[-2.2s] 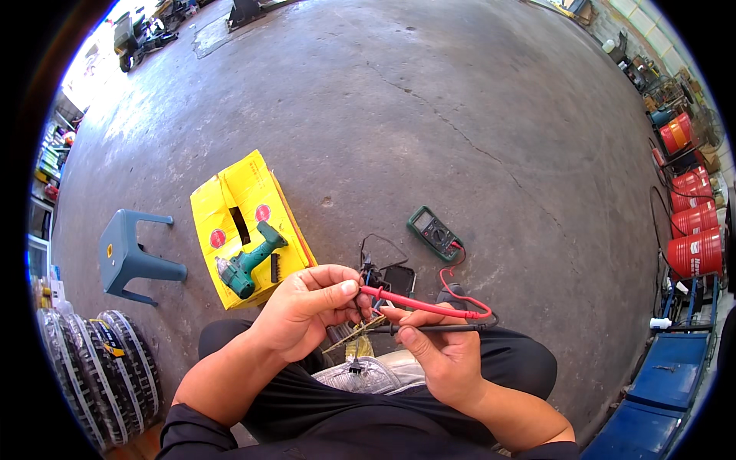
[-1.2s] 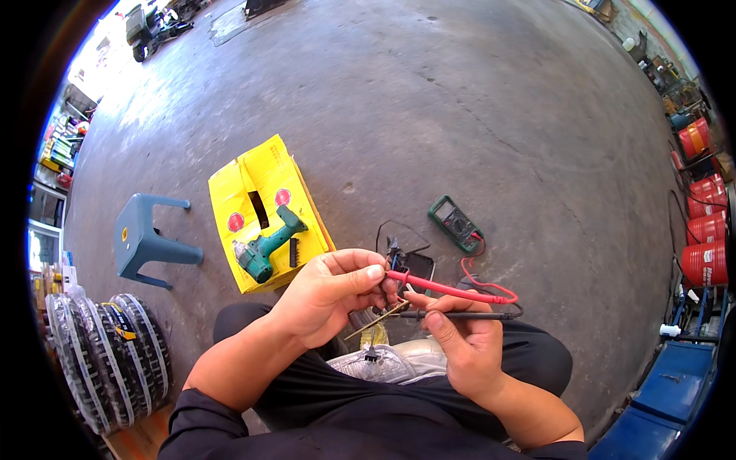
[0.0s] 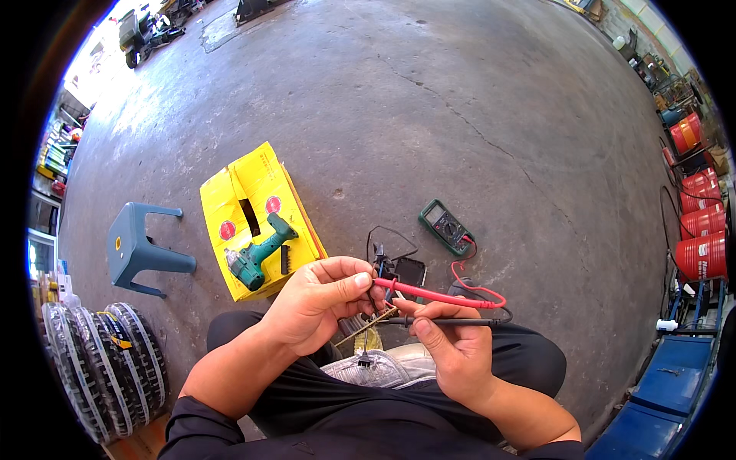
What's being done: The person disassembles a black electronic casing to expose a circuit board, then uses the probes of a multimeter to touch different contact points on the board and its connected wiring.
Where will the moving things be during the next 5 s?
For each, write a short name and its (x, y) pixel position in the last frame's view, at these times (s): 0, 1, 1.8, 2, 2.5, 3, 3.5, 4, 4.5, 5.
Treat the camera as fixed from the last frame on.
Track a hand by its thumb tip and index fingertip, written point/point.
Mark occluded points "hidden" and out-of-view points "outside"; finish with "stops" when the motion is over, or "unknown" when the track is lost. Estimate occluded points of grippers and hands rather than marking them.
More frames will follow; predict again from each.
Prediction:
black multimeter probe: (444, 322) (444, 322) (443, 322) (443, 322) (443, 323) (444, 323) (443, 322) (447, 322) (460, 344) (481, 315)
right hand: (418, 324)/(414, 312) (419, 324)/(418, 315) (418, 325)/(415, 313) (418, 326)/(416, 314) (417, 325)/(415, 315) (418, 326)/(413, 316) (418, 325)/(414, 315) (425, 321)/(420, 317) (452, 333)/(433, 345) (462, 308)/(443, 286)

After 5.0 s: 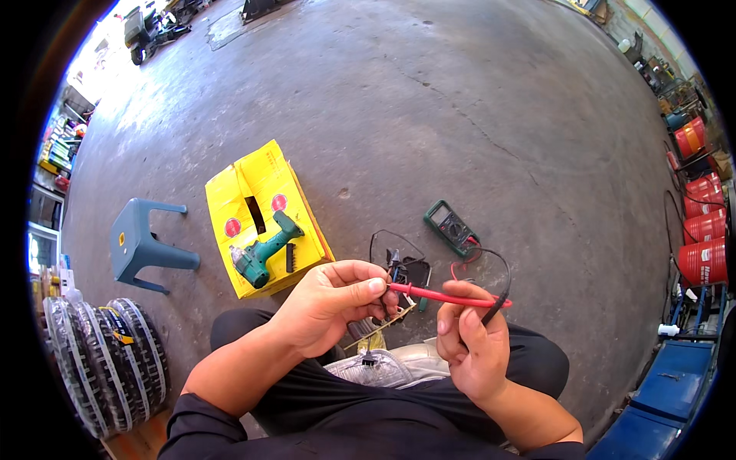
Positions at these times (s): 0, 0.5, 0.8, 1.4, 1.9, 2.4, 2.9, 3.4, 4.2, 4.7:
black multimeter probe: (488, 316) (500, 319) (498, 320) (480, 320) (454, 328) (455, 321) stops
right hand: (468, 309)/(450, 287) (482, 302)/(464, 293) (475, 306)/(461, 296) (463, 303)/(443, 291) (446, 323)/(435, 319) (431, 320)/(429, 308) (438, 318)/(432, 307) stops

